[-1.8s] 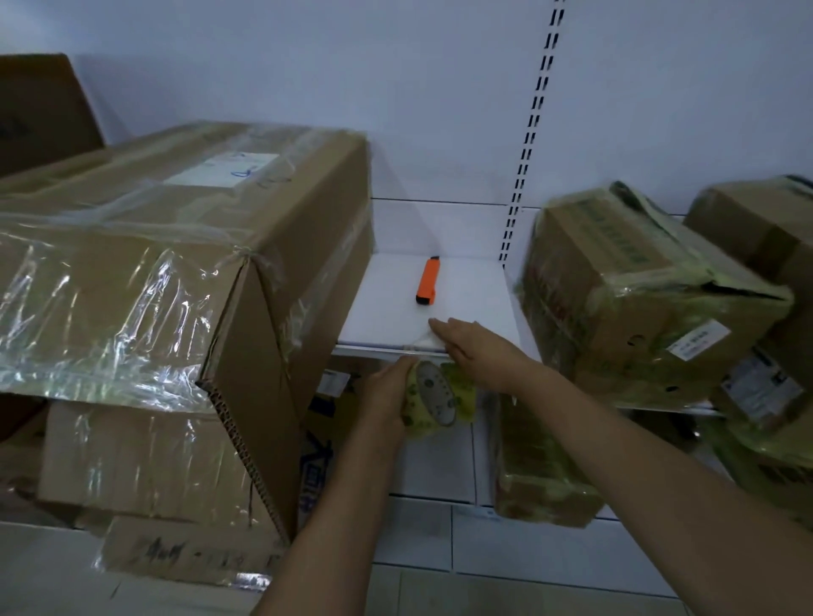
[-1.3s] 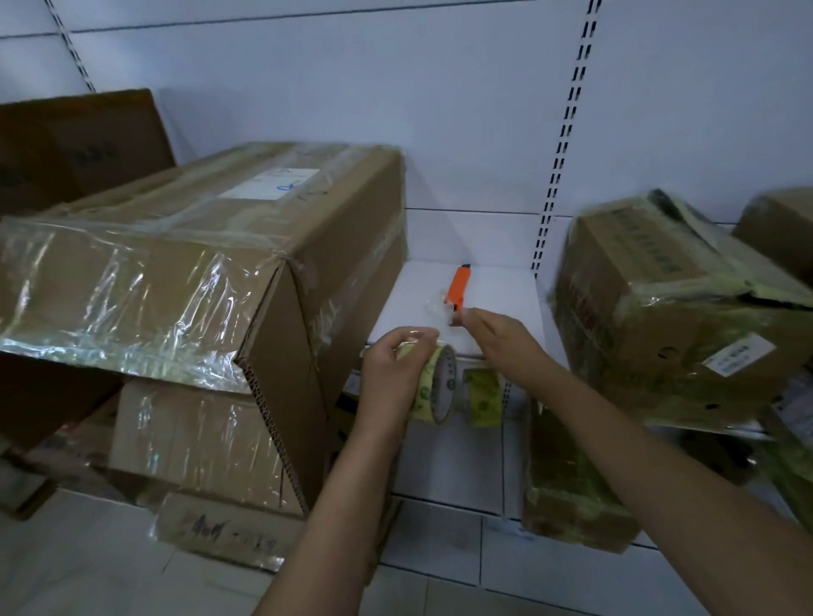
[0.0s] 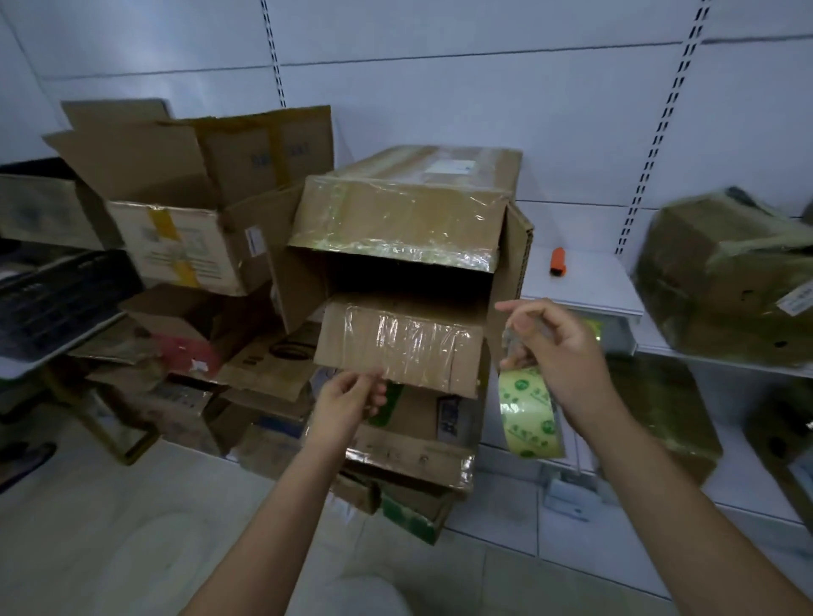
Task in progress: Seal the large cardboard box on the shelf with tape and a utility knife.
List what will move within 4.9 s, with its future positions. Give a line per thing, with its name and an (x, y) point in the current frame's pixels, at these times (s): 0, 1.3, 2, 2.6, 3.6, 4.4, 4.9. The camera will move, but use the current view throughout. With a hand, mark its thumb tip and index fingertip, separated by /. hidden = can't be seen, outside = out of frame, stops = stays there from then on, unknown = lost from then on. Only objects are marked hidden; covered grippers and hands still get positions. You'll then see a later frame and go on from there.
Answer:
large taped cardboard box: (413, 248) (412, 226) (392, 240) (399, 235) (397, 237) (411, 232) (412, 226)
green-patterned tape roll: (530, 413) (498, 389) (493, 403) (485, 334) (496, 332) (499, 335) (510, 334)
left hand: (373, 379)/(383, 380) (402, 235)/(410, 261) (405, 179)/(406, 124) (312, 254)/(333, 197) (337, 303)/(376, 287) (389, 303)/(380, 312) (313, 280)/(321, 286)
right hand: (514, 316)/(505, 321) (511, 307)/(501, 309) (473, 319)/(472, 332) (445, 274)/(444, 287) (457, 253)/(455, 268) (457, 273)/(462, 281) (463, 270)/(468, 282)

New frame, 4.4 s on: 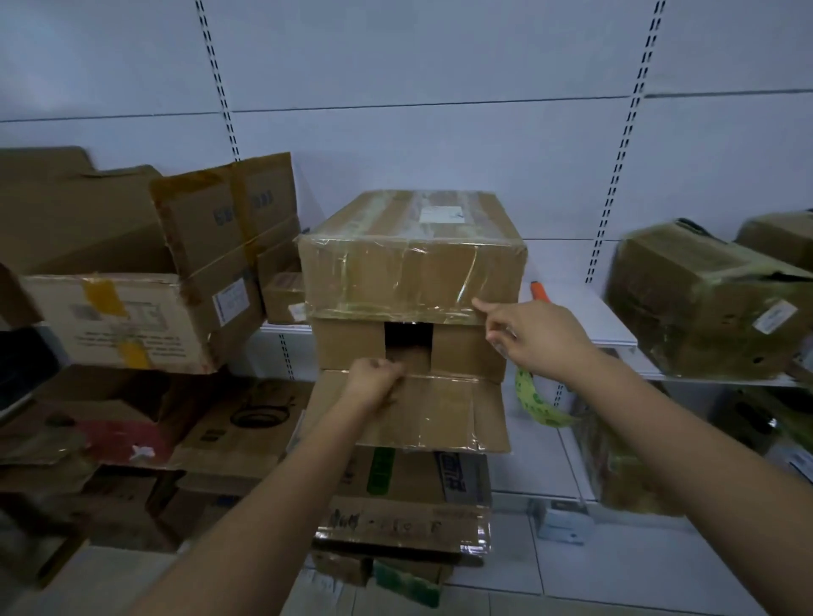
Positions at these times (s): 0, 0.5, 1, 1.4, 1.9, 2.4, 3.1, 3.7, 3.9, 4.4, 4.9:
green-patterned tape roll: (544, 396) (552, 392) (468, 385) (417, 356) (426, 344) (473, 338) (477, 343) (478, 340) (366, 333) (274, 305) (299, 299)
left hand: (402, 366)/(396, 379) (315, 351)/(322, 357) (410, 339)/(346, 307) (412, 336)/(410, 331) (439, 374)/(404, 364) (473, 360)/(449, 352) (476, 363)/(461, 350) (476, 359)/(454, 346) (375, 346)/(346, 346) (288, 317)/(246, 319) (312, 305)/(297, 304)
right hand: (485, 332)/(493, 341) (488, 327)/(496, 340) (451, 312)/(451, 325) (441, 284)/(431, 291) (488, 305)/(476, 309) (553, 319)/(542, 316) (523, 305)/(547, 308) (509, 318)/(508, 314) (519, 320)/(515, 317) (514, 315)/(510, 332) (478, 334)/(514, 332)

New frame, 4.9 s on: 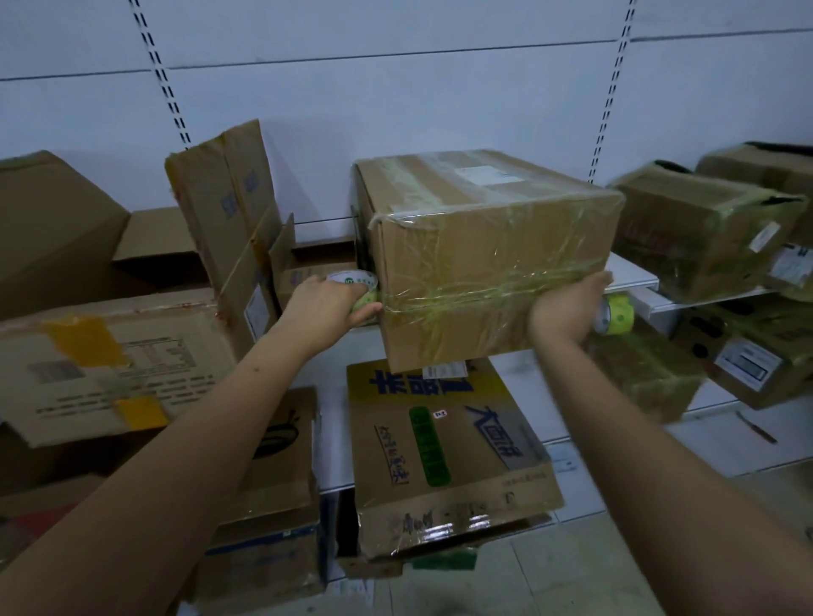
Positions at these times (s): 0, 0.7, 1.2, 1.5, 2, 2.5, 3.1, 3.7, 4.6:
large taped cardboard box: (483, 254) (487, 247) (473, 250) (468, 254) (447, 248) (442, 251) (473, 250) stops
green-patterned tape roll: (352, 295) (373, 299) (347, 326) (347, 326) (347, 326) (347, 326) (364, 287) (362, 307) (319, 314)
orange utility knife: (563, 250) (563, 250) (563, 250) (563, 250) (563, 250) (566, 255) (651, 201) (382, 268) (364, 435)
left hand: (380, 298)/(354, 300) (383, 303)/(387, 277) (463, 299)/(470, 258) (591, 292)/(605, 250) (615, 212)/(606, 191) (614, 215)/(605, 191) (400, 268)/(391, 251) (391, 321)/(379, 272) (337, 311)/(334, 317)
right hand: (569, 295)/(599, 287) (386, 305)/(464, 291) (542, 290)/(565, 273) (664, 265)/(680, 245) (556, 271)/(562, 248) (569, 260)/(577, 261) (648, 230)/(638, 228) (376, 292)/(402, 239) (350, 448)/(360, 432)

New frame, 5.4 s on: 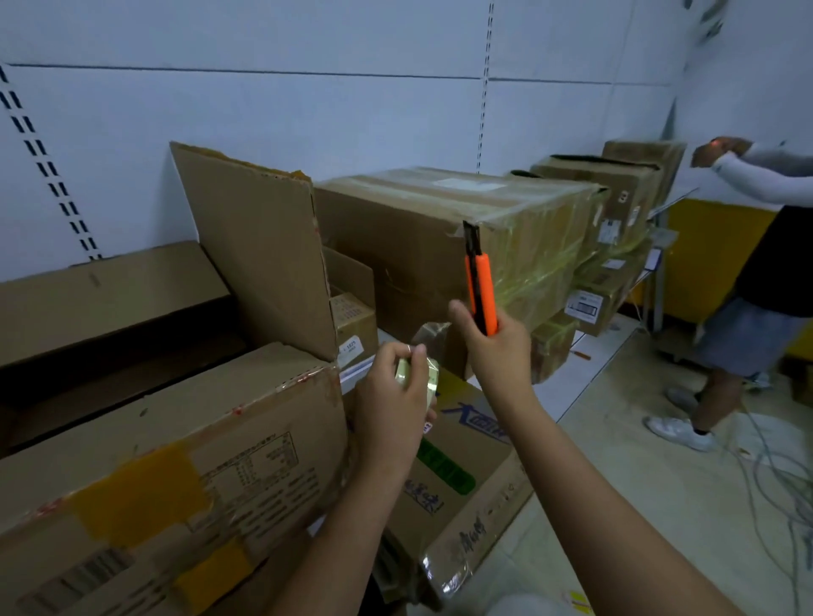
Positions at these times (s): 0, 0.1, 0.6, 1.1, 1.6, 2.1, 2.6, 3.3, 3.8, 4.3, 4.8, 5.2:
green-patterned tape roll: (417, 378) (429, 373) (468, 322) (488, 356) (487, 411) (496, 400) (483, 408) (469, 401) (473, 408) stops
orange utility knife: (480, 285) (477, 293) (518, 215) (548, 74) (487, 140) (449, 170) (446, 177) (448, 184) (459, 178) (523, 207) (524, 220) (551, 219)
left hand: (422, 346)/(424, 362) (437, 341)/(437, 356) (476, 293)/(477, 301) (505, 332)/(438, 288) (494, 385)/(447, 359) (499, 386)/(463, 364) (486, 390)/(463, 382) (474, 377)/(446, 370) (475, 375)/(402, 333) (490, 225)/(487, 217) (436, 265)/(419, 236) (485, 321)/(469, 343)
right hand: (453, 301)/(466, 333) (456, 308)/(444, 331) (475, 263)/(485, 270) (497, 150)/(512, 160) (472, 192)/(482, 199) (454, 208)/(467, 204) (455, 204)/(469, 207) (456, 212)/(468, 215) (466, 196)/(482, 192) (505, 214)/(500, 206) (509, 225)/(512, 206) (520, 237)/(520, 212)

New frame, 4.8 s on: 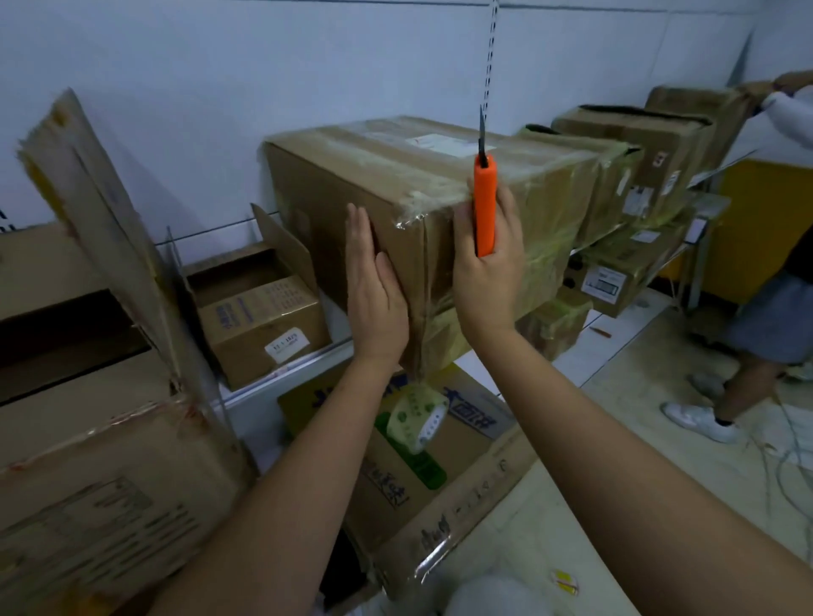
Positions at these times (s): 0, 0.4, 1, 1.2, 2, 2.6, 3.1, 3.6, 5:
large taped cardboard box: (426, 235) (427, 237) (431, 243) (431, 241) (487, 246) (572, 235) (557, 234) (453, 242) (431, 257)
green-patterned tape roll: (415, 418) (415, 418) (425, 416) (419, 405) (401, 466) (433, 403) (449, 392) (436, 415) (433, 454)
orange utility knife: (485, 199) (519, 200) (504, 191) (503, 202) (482, 441) (552, 220) (556, 219) (469, 244) (451, 416)
left hand: (380, 253)/(362, 216) (433, 325)/(415, 350) (431, 388)/(409, 378) (432, 396)/(393, 382) (412, 424)/(404, 411) (447, 376)/(438, 348) (452, 378)/(444, 341) (441, 416)/(419, 365) (428, 406)/(432, 407)
right hand: (463, 207)/(472, 181) (475, 223)/(482, 189) (470, 224)/(484, 186) (473, 234)/(498, 180) (495, 460)/(502, 435) (541, 247)/(589, 181) (565, 241)/(568, 180) (465, 263)/(503, 168) (454, 429)/(467, 418)

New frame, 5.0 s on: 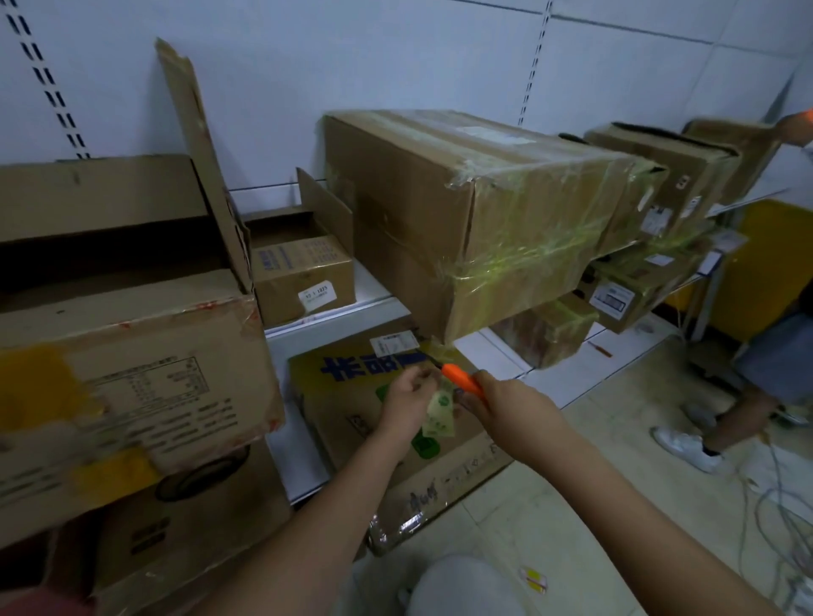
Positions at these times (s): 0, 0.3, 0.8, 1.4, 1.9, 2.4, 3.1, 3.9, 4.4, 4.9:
green-patterned tape roll: (438, 409) (429, 416) (433, 408) (428, 409) (425, 403) (429, 399) (416, 398) (398, 416) (391, 398) (430, 363)
orange utility knife: (460, 377) (468, 382) (476, 366) (483, 375) (475, 367) (455, 357) (460, 374) (463, 404) (511, 420) (590, 373)
left hand: (438, 369)/(442, 370) (434, 375)/(435, 377) (437, 374)/(441, 376) (433, 372)/(440, 380) (426, 363)/(435, 371) (429, 357)/(443, 362) (417, 358)/(434, 364) (400, 379)/(414, 387) (392, 364)/(390, 362) (430, 344)/(415, 331)
right hand: (462, 387)/(474, 382) (467, 382)/(485, 387) (475, 374)/(468, 356) (485, 378)/(475, 370) (479, 367)/(473, 359) (468, 365)/(475, 371) (469, 376)/(480, 400) (465, 408)/(464, 406) (497, 426)/(507, 449) (568, 385)/(565, 399)

